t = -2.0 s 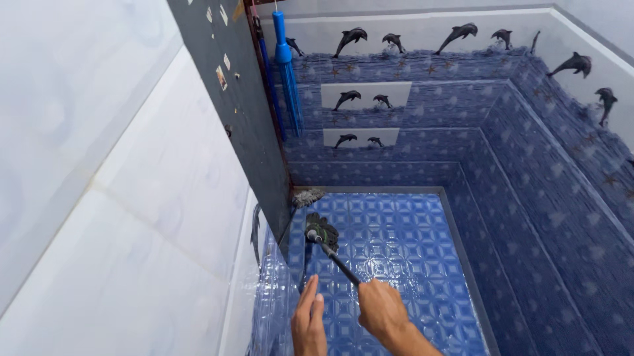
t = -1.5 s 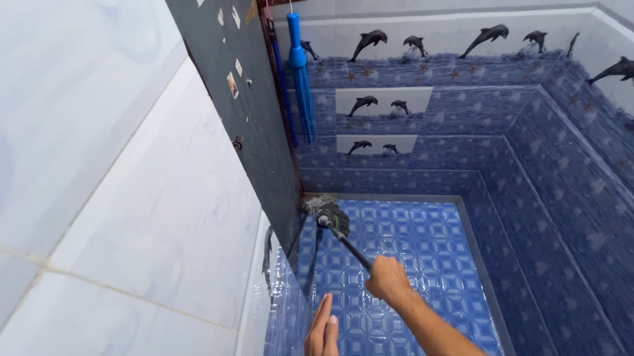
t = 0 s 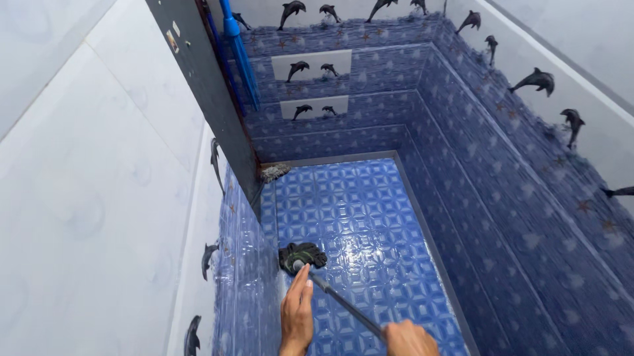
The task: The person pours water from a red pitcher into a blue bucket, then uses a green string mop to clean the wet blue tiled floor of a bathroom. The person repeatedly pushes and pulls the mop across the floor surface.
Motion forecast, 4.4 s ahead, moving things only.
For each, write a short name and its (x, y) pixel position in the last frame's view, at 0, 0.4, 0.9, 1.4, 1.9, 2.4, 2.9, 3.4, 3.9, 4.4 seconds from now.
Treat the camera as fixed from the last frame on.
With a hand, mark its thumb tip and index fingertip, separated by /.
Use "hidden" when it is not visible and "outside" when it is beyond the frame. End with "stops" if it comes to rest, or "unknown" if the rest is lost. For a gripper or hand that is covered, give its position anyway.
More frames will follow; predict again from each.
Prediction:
green string mop with dark handle: (323, 285) (296, 231) (285, 203) (319, 219) (338, 236) (317, 181) (316, 153) (352, 194) (361, 213) (355, 155)
left hand: (305, 281)/(304, 266) (285, 262)/(286, 248) (273, 262)/(275, 249) (281, 241)/(284, 230) (299, 235)/(300, 222) (282, 218)/(282, 207) (287, 174)/(285, 167) (312, 178)/(312, 171) (335, 173)/(336, 166) (328, 155)/(329, 150)
right hand: (390, 335)/(386, 329) (339, 268)/(340, 263) (317, 244)/(316, 245) (396, 259)/(386, 253) (402, 284)/(398, 274) (354, 212)/(357, 212) (351, 180)/(353, 180) (424, 235)/(425, 228) (412, 250)/(417, 243) (383, 183)/(387, 185)

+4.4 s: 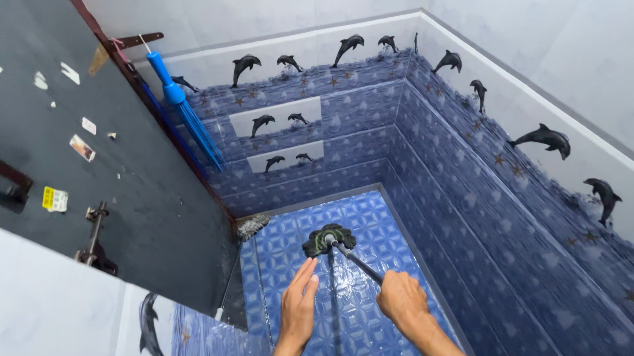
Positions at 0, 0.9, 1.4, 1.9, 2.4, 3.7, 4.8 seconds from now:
green string mop with dark handle: (347, 252) (345, 212) (404, 276) (424, 315) (397, 237) (459, 270) (439, 201)
left hand: (314, 277)/(314, 260) (307, 240)/(306, 228) (362, 276)/(360, 260) (392, 293)/(389, 276) (368, 260)/(365, 245) (415, 267)/(405, 247) (416, 214)/(406, 202)
right hand: (386, 291)/(391, 290) (396, 249)/(395, 245) (476, 291)/(477, 292) outside (442, 285)/(444, 279) (537, 301)/(533, 296) (476, 234)/(474, 234)

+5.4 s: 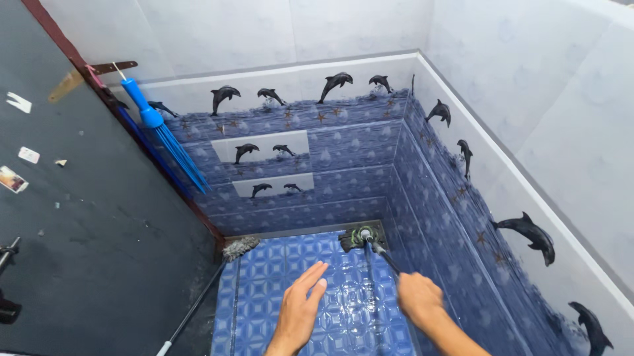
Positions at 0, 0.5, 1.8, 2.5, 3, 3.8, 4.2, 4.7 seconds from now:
green string mop with dark handle: (378, 248) (381, 327) (380, 260) (372, 238) (342, 283) outside outside outside
left hand: (322, 282)/(324, 266) (312, 329)/(316, 303) (311, 286)/(314, 271) (315, 278)/(314, 264) (314, 330)/(317, 311) outside outside outside
right hand: (409, 292)/(408, 293) outside (427, 297)/(435, 292) (404, 256)/(409, 252) (363, 332)/(372, 330) outside outside outside

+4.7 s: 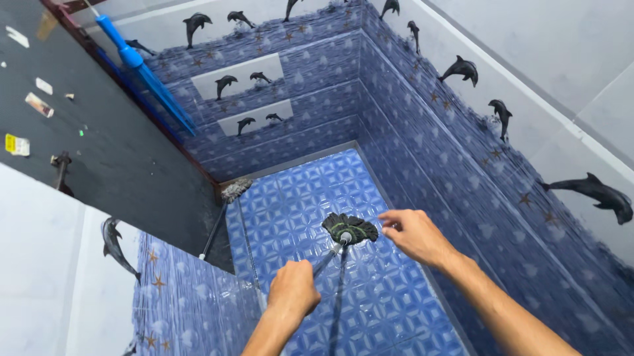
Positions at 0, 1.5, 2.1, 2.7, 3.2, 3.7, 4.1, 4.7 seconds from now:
green string mop with dark handle: (337, 248) (360, 266) (375, 281) (374, 229) (375, 298) (394, 318) (401, 267) (398, 249)
left hand: (305, 289)/(305, 281) (325, 348)/(323, 332) outside/(338, 349) (352, 263)/(352, 256) outside outside (380, 327)/(377, 317) (373, 297)/(371, 288)
right hand: (384, 228)/(380, 215) (434, 282)/(436, 254) (432, 276)/(437, 247) (431, 259)/(443, 231) (442, 309)/(447, 277) (464, 342)/(466, 308) (479, 317)/(480, 285) (470, 292)/(472, 264)

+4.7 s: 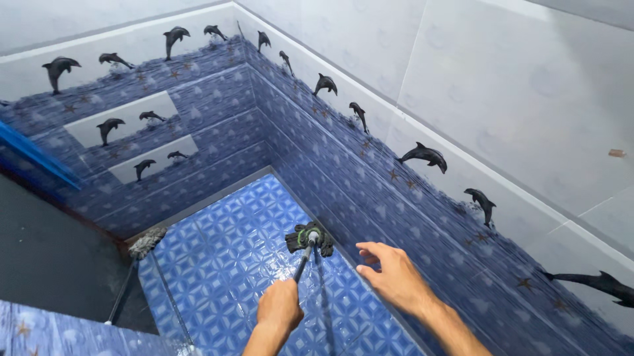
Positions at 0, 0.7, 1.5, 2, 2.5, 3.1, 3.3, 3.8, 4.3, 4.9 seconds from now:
green string mop with dark handle: (308, 251) (317, 308) (319, 259) (328, 270) (374, 320) (348, 290) (331, 272) (323, 256) (380, 324) (392, 305)
left hand: (293, 305)/(290, 297) outside (337, 291)/(332, 286) (354, 337)/(364, 327) (346, 346)/(329, 315) (298, 320)/(289, 292) (276, 316)/(271, 290) (258, 324)/(254, 298) outside/(290, 337) outside/(319, 352)
right hand: (360, 268)/(360, 244) (382, 327)/(376, 299) (370, 297)/(370, 284) (361, 320)/(355, 313) outside (399, 324)/(396, 310) (382, 316)/(381, 303) (377, 288)/(374, 277) (458, 350)/(460, 340) (471, 343)/(464, 327)

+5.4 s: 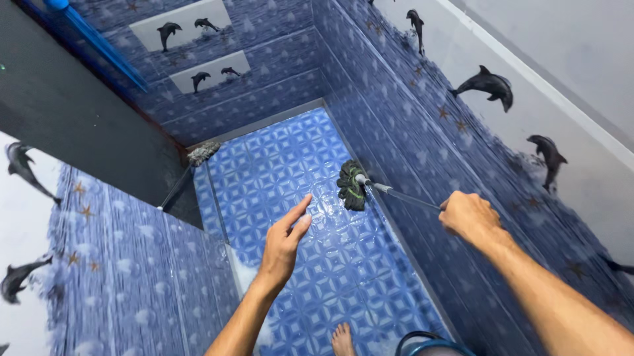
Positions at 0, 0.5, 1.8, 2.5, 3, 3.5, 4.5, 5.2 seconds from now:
green string mop with dark handle: (381, 188) (364, 167) (317, 188) (281, 145) (267, 135) (243, 164) (225, 205) (241, 217)
left hand: (308, 217)/(307, 195) (293, 196)/(293, 178) (255, 215)/(258, 199) (204, 155)/(212, 146) (221, 163)/(229, 147) (238, 208)/(242, 164) (198, 255)/(197, 249) (229, 261)/(231, 256)
right hand: (449, 217)/(444, 207) (413, 208)/(412, 197) (378, 238)/(369, 224) (317, 201)/(317, 204) (329, 197)/(324, 185) (256, 206)/(264, 200) (277, 191)/(278, 180) (284, 194)/(284, 182)

